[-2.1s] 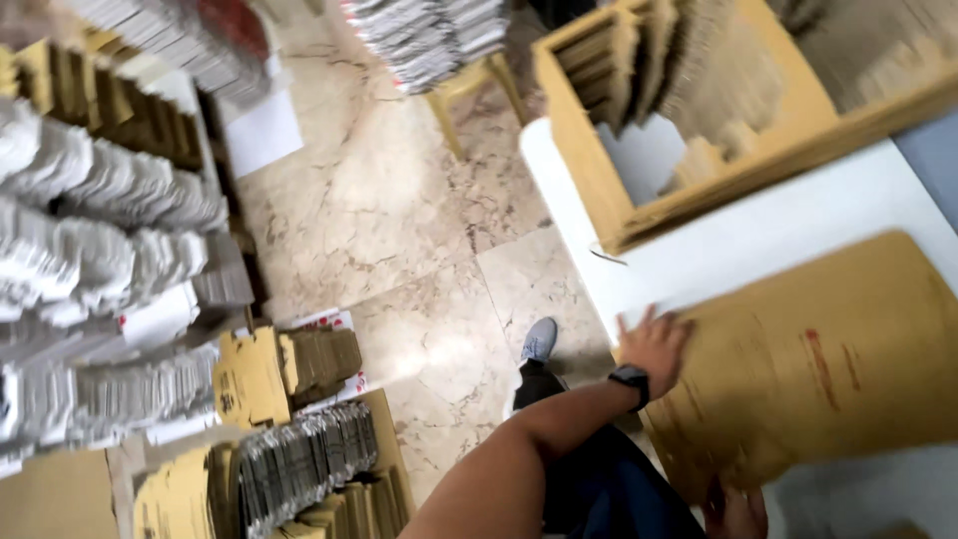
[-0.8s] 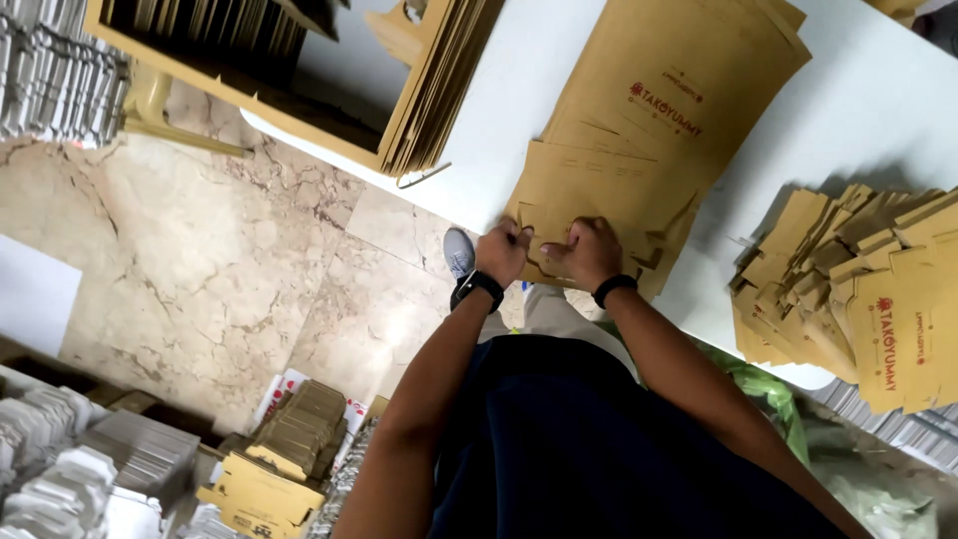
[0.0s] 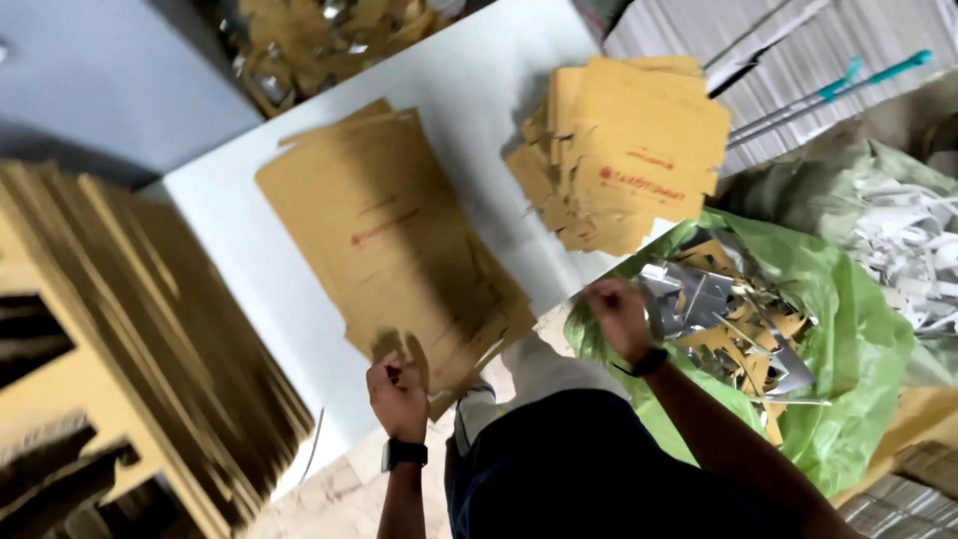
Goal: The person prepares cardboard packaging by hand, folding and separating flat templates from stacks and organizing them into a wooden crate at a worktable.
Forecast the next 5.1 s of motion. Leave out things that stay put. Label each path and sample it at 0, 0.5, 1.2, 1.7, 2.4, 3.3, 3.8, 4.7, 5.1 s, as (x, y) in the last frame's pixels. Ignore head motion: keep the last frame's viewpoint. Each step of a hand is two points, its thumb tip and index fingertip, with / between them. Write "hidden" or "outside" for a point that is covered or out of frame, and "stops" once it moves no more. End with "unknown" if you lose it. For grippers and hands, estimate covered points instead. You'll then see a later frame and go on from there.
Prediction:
stack of brown printed box blanks: (644, 153) (637, 143) (646, 134) (621, 154) (626, 158) (446, 290) (419, 302) (425, 320) (428, 316)
left hand: (405, 361)/(394, 361) (560, 134)/(527, 119) (653, 48)/(572, 86) (601, 74)/(536, 113) (624, 138)/(574, 120) (413, 344)/(352, 342) (400, 369)/(313, 365) (394, 376)/(352, 362) (393, 375)/(314, 378)
right hand: (583, 288)/(589, 291) (701, 117)/(724, 116) (695, 76)/(698, 76) (662, 117)/(694, 101) (675, 129)/(684, 82) (493, 271)/(493, 212) (461, 299)/(454, 227) (472, 305)/(465, 245) (470, 300)/(452, 266)

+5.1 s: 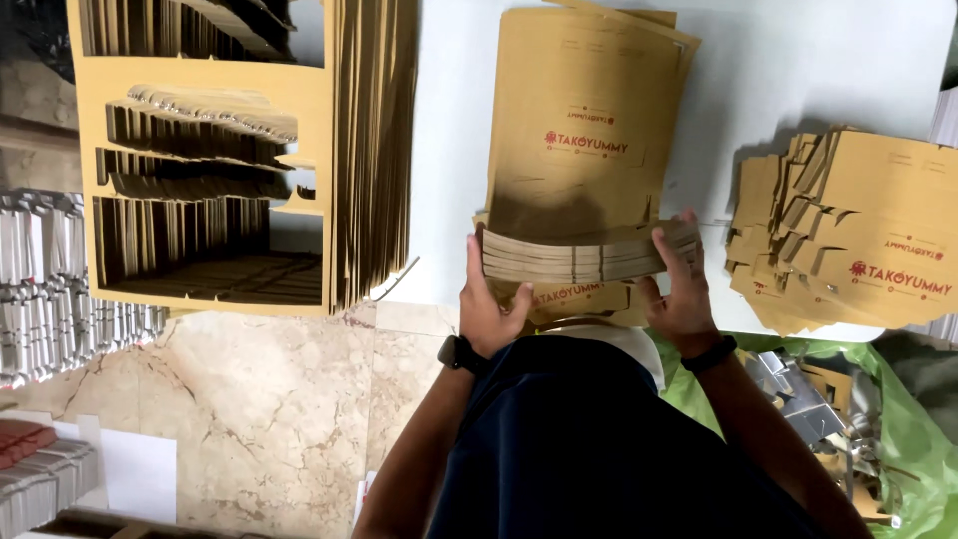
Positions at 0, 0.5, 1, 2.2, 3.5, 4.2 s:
stack of brown printed box blanks: (587, 256) (599, 255) (600, 255) (577, 260) (579, 251) (591, 228)
left hand: (527, 285)/(466, 238) (560, 282)/(557, 242) (558, 281)/(553, 251) (557, 283)/(557, 247) (546, 299)/(469, 206) (535, 275)/(486, 237)
right hand: (640, 270)/(660, 229) (644, 270)/(655, 231) (607, 289)/(612, 275) (568, 273)/(580, 274) (579, 283)/(588, 244) (646, 233)/(662, 191)

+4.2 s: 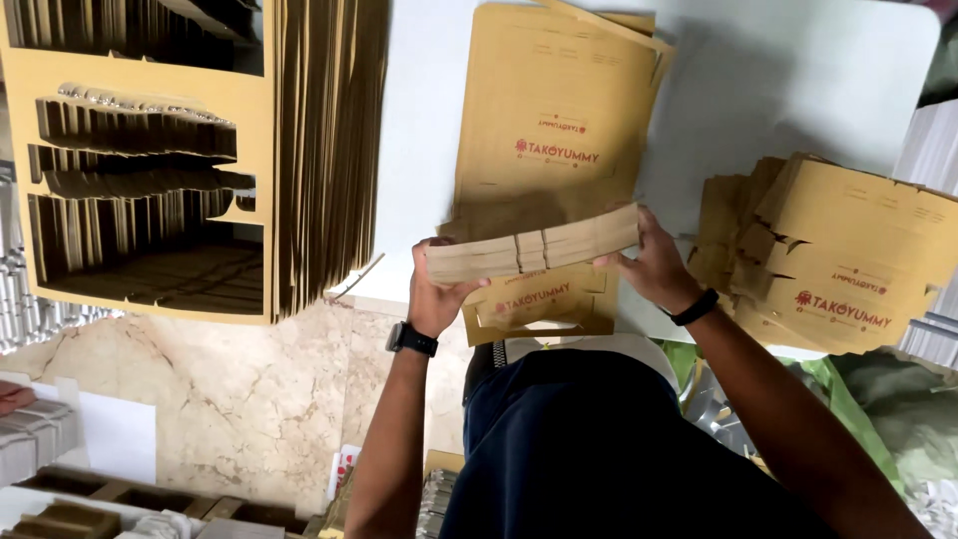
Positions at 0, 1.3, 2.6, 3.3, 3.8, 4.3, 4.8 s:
stack of brown printed box blanks: (534, 249) (856, 60) (853, 69) stops
stack of brown printed box blanks: hidden (871, 243) (867, 260) (803, 267) (801, 268) (811, 271) (797, 283)
left hand: (488, 284)/(442, 242) (880, 6)/outside (924, 202)/(808, 170) (854, 206)/(759, 184) (851, 213)/(766, 176) (857, 239)/(759, 185) (831, 247)/(765, 203)
right hand: (599, 249)/(619, 207) (940, 12)/(937, 21) outside (901, 230)/(913, 239) (885, 233)/(905, 236) (882, 251)/(922, 241) (855, 255)/(896, 246)

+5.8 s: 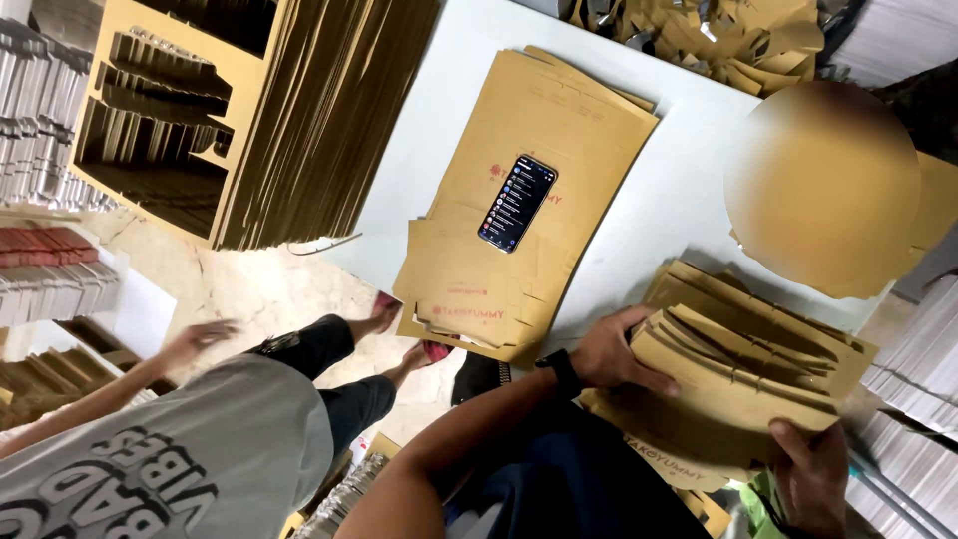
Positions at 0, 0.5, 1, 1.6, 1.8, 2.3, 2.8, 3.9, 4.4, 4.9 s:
stack of brown printed box blanks: (721, 397) (719, 403) (715, 412) (556, 364) (491, 332) (428, 307) (422, 297) (419, 300) (423, 300) (431, 303)
left hand: (666, 391)/(672, 325) (653, 375)/(652, 311) (654, 378)/(653, 327) (475, 350)/(481, 295) (405, 324)/(402, 264) (375, 317)/(370, 262) (383, 304)/(321, 214) (377, 297)/(356, 235) (382, 300)/(369, 248) (383, 302)/(376, 247)
right hand: (773, 425)/(790, 387) (754, 430)/(819, 406) (767, 436)/(795, 420) (603, 406)/(661, 390) (530, 377)/(604, 334) (463, 350)/(513, 315) (459, 351)/(536, 292) (445, 357)/(493, 312) (458, 343)/(520, 309) (472, 347)/(517, 304)

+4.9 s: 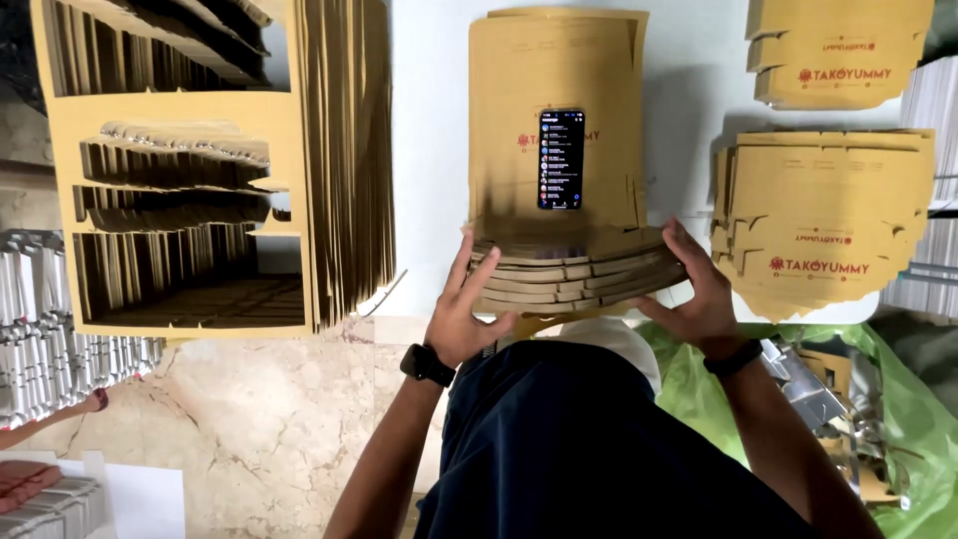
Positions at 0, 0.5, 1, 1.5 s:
stack of brown printed box blanks: (575, 275) (585, 267) (573, 263) (567, 254)
left hand: (514, 306)/(497, 246) (569, 285)/(557, 214) (543, 256)/(547, 254) (548, 230)/(550, 236)
right hand: (633, 300)/(670, 228) (629, 298)/(667, 223) (564, 303)/(574, 253) (566, 288)/(575, 242)

